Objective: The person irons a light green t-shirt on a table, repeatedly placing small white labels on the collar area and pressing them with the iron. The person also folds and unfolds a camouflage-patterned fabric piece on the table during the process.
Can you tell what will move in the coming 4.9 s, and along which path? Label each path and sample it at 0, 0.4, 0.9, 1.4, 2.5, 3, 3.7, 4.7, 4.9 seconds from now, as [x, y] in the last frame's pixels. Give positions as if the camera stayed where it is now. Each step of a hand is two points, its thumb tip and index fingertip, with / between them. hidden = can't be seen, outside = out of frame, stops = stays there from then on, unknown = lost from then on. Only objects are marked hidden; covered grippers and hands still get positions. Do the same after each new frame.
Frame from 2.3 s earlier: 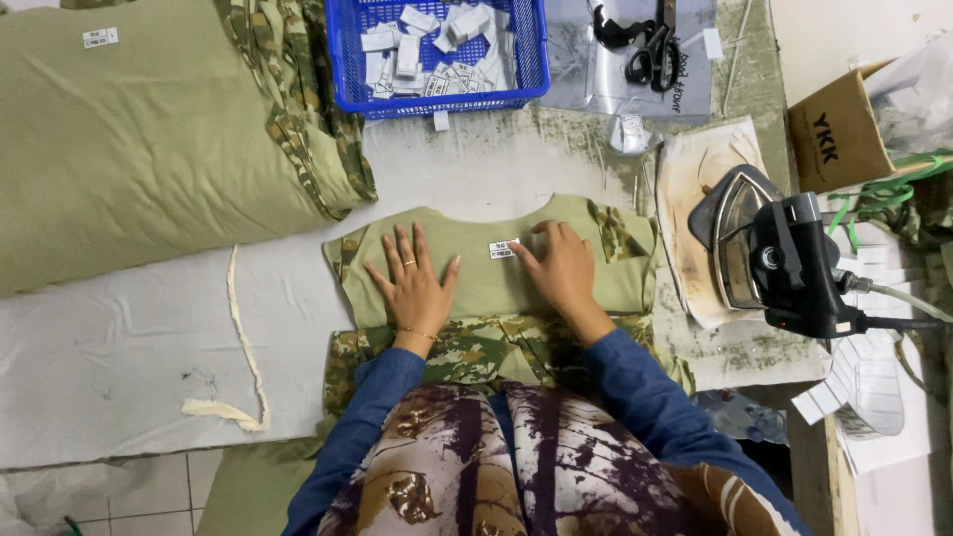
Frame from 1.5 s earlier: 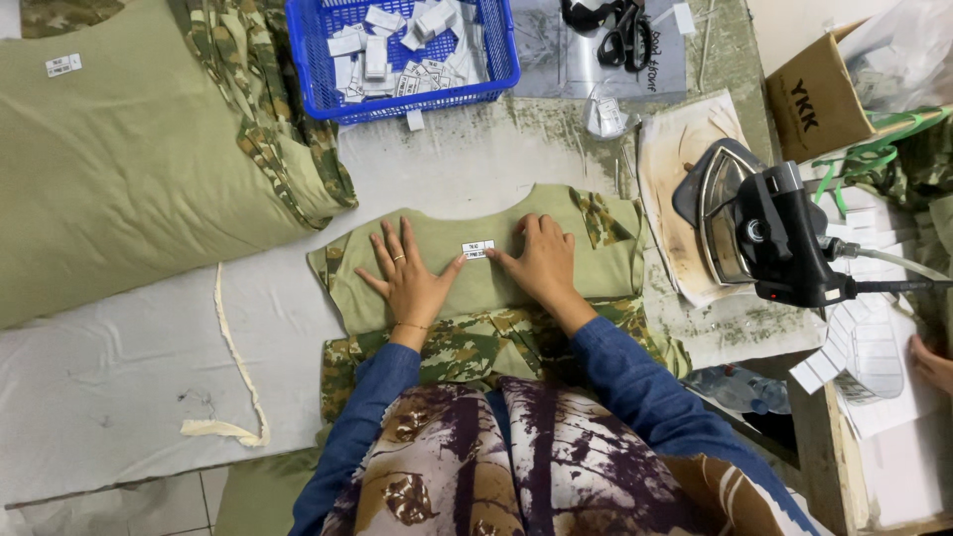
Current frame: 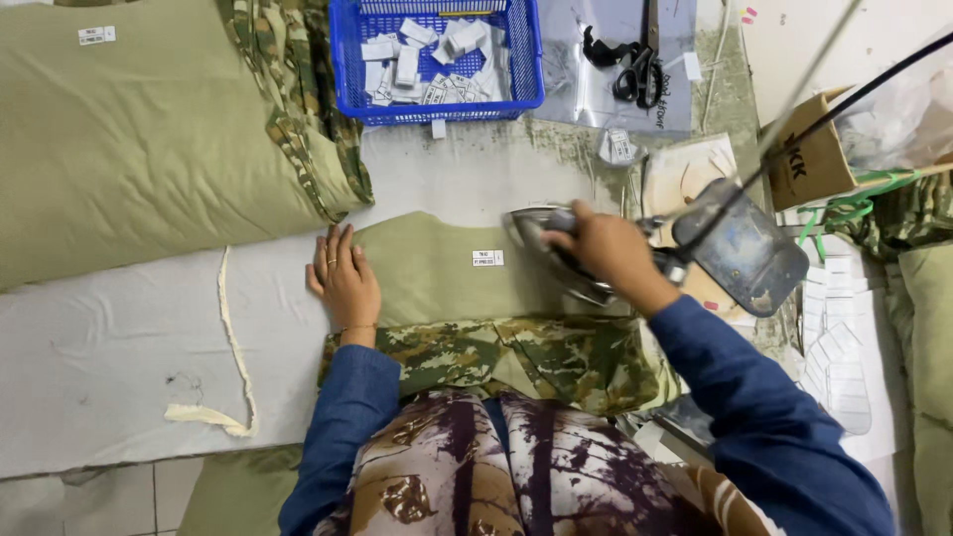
black steam iron: [584, 253] [755, 267] stops
green and camouflage shirt panel: [491, 357] [491, 357] [499, 334] [483, 274] stops
left hand: [358, 250]/[351, 230] [369, 250]/[357, 232] [511, 359]/[489, 324] [384, 254]/[380, 251] [448, 252]/[428, 216] [445, 254]/[427, 218] [445, 254]/[428, 222] [469, 267]/[422, 225] [470, 267]/[421, 226]
right hand: [544, 243]/[572, 219] [758, 209]/[787, 238] [535, 292]/[539, 303] [579, 232]/[586, 231] [630, 150]/[640, 143] [623, 148]/[625, 143] [631, 133]/[644, 105] [499, 261]/[520, 252] [501, 261]/[521, 252]

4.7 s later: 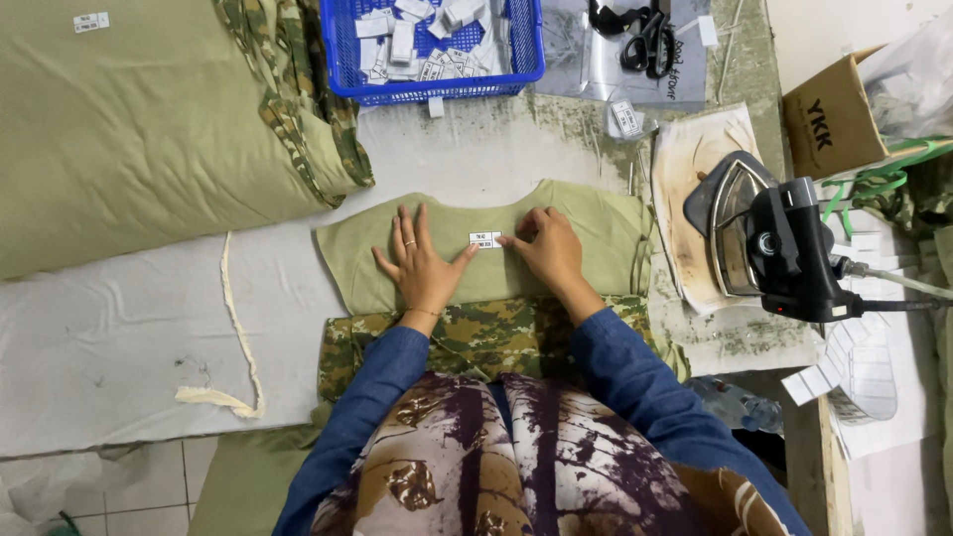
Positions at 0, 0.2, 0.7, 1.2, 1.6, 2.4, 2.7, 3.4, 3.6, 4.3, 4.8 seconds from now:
black steam iron: [774, 246] [774, 246] [774, 246] [774, 246] [767, 220] [672, 222] [758, 245] [773, 248] stops
green and camouflage shirt panel: [488, 338] [488, 338] [488, 338] [488, 338] [488, 338] [488, 338] [488, 338] [486, 342] [490, 340] [495, 262] [488, 250]
left hand: [470, 249]/[422, 207] [471, 249]/[421, 207] [472, 250]/[420, 207] [464, 236]/[427, 205] [387, 231]/[357, 206] [357, 229]/[341, 213] [355, 228]/[342, 214] [494, 376]/[482, 347] [489, 374]/[481, 353] [404, 266]/[394, 252] [386, 195]/[377, 194]
right hand: [502, 243]/[524, 233] [503, 243]/[524, 233] [504, 243]/[525, 232] [544, 228]/[560, 214] [767, 170]/[805, 177] [640, 185]/[669, 166] [766, 182]/[807, 202] [499, 357]/[505, 345] [500, 368]/[505, 350] [609, 245]/[601, 220] [599, 179]/[605, 174]

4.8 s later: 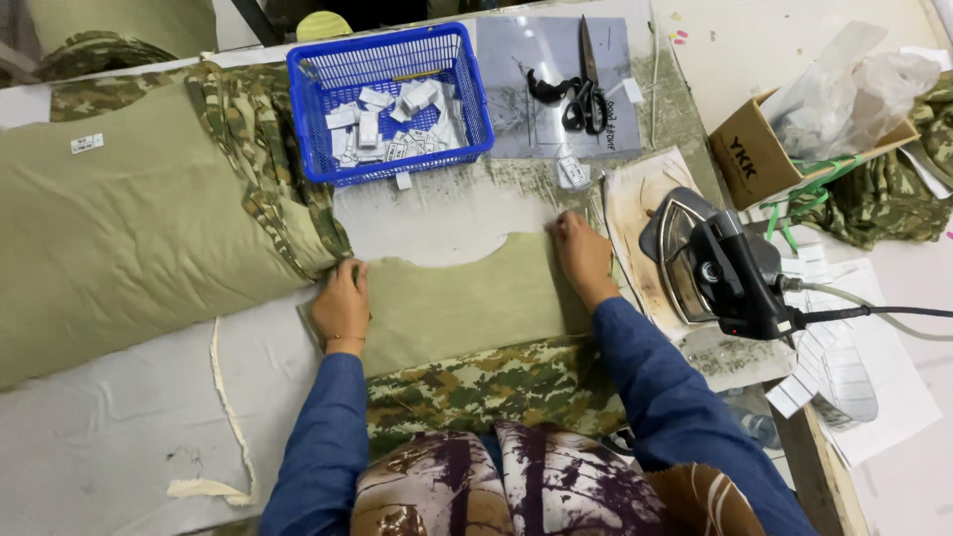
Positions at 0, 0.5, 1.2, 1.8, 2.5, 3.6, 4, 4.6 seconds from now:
black steam iron: [722, 271] [722, 271] [722, 271] [722, 271] [722, 271] [693, 256] [451, 300] [713, 258]
small white label: hidden hidden [579, 158] [532, 221] [467, 293] stops
left hand: [364, 266]/[356, 267] [381, 294]/[347, 269] [414, 313]/[396, 282] [446, 307]/[442, 288] [452, 307]/[411, 278] [367, 302]/[340, 282] [332, 307]/[309, 295] [341, 305]/[315, 291]
right hand: [557, 229]/[562, 224] [568, 207]/[579, 183] [574, 166]/[575, 153] [506, 222]/[520, 208] [482, 293]/[503, 285] [678, 213]/[710, 216] [409, 333]/[409, 294] [709, 208]/[742, 222]

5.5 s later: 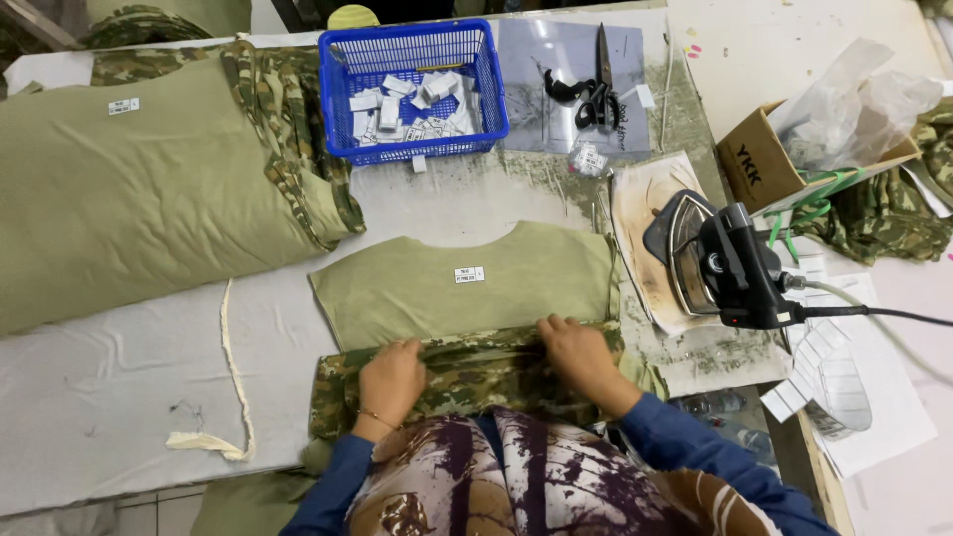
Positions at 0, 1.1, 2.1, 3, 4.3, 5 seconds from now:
black steam iron: [730, 265] [730, 265] [730, 265] [730, 265] [584, 254] [697, 248]
small white label: hidden hidden [535, 196] [479, 281] [470, 273] [470, 273]
green and camouflage shirt panel: [479, 360] [471, 281] stops
left hand: [420, 365]/[417, 353] [424, 271]/[436, 243] [442, 276]/[428, 255] [439, 287]/[401, 260] [364, 275]/[348, 259] [354, 276]/[347, 262]
right hand: [555, 347]/[546, 334] [525, 274]/[517, 245] [544, 193]/[541, 190] [494, 281]/[512, 268] [555, 249]/[587, 231] [678, 208]/[713, 217]

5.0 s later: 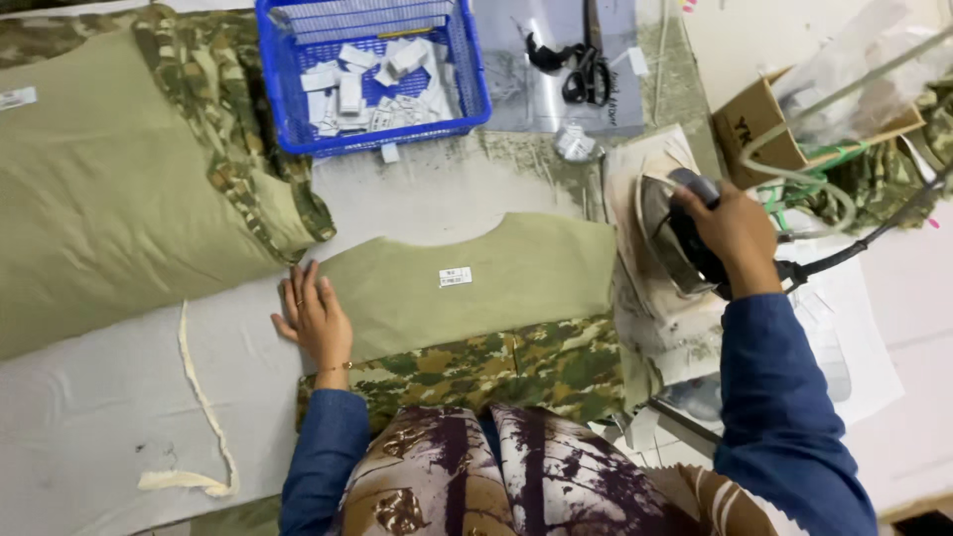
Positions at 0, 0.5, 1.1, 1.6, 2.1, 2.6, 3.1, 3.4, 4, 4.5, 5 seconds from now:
black steam iron: [697, 234] [734, 248] [734, 248] [734, 248] [734, 248] [734, 248] [734, 248] [734, 248] [734, 248] [622, 251] [513, 265]
small white label: hidden hidden hidden hidden hidden [572, 131] [455, 276] stops
green and camouflage shirt panel: [469, 372] [463, 363] [470, 320] [453, 294] stops
left hand: [325, 283]/[315, 266] [415, 320]/[400, 299] [372, 362]/[365, 342] [329, 261]/[321, 260] [411, 281]/[383, 248] [406, 282]/[377, 250] [408, 282]/[379, 252] [434, 283]/[388, 248] [394, 278]/[366, 247] [348, 275]/[322, 254] [310, 302]/[270, 291]
right hand: [677, 192]/[712, 197] [500, 399]/[490, 366] [580, 286]/[568, 266] [548, 215]/[550, 208] [548, 232]/[568, 195] [571, 129]/[576, 126] [458, 278]/[471, 257] [468, 274]/[494, 254] [584, 223]/[617, 206] [585, 236]/[611, 212] [472, 254]/[490, 217]

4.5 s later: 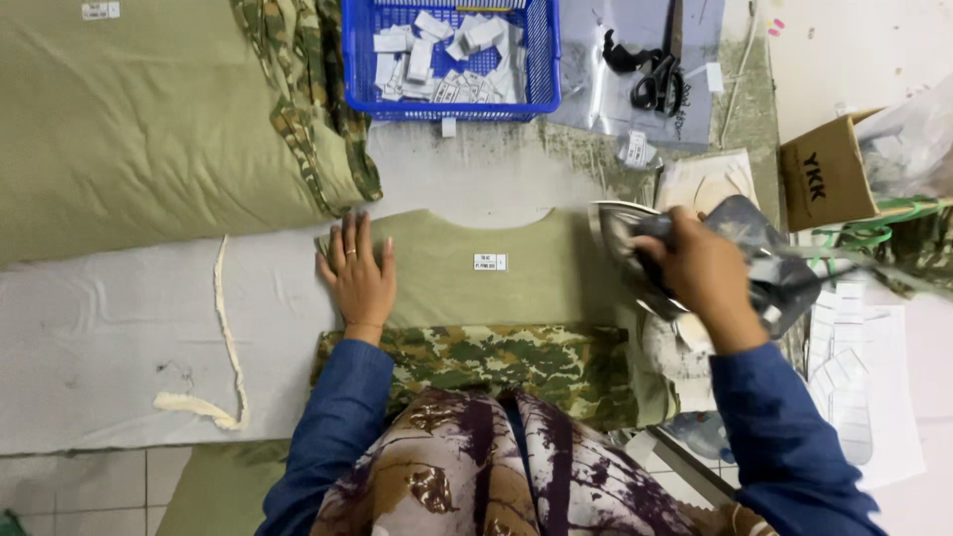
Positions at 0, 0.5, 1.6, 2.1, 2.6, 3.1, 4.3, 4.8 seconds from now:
black steam iron: [670, 265] [556, 260] [764, 280] stops
small white label: hidden hidden hidden hidden hidden hidden [479, 267] [465, 248]
green and camouflage shirt panel: [484, 362] [484, 362] [475, 352] [480, 304] [488, 280] stops
left hand: [388, 242]/[366, 216] [347, 262]/[310, 243] [468, 367]/[464, 353] [399, 320]/[396, 304] [394, 238]/[377, 231] [453, 282]/[442, 237] [468, 260]/[457, 261] [458, 265]/[428, 238]
right hand: [635, 243]/[666, 224] [517, 242]/[540, 208] [487, 349]/[497, 353] [568, 306]/[567, 285] [610, 222]/[613, 216] [555, 259]/[579, 210] [493, 268]/[495, 261] [472, 261]/[470, 234]

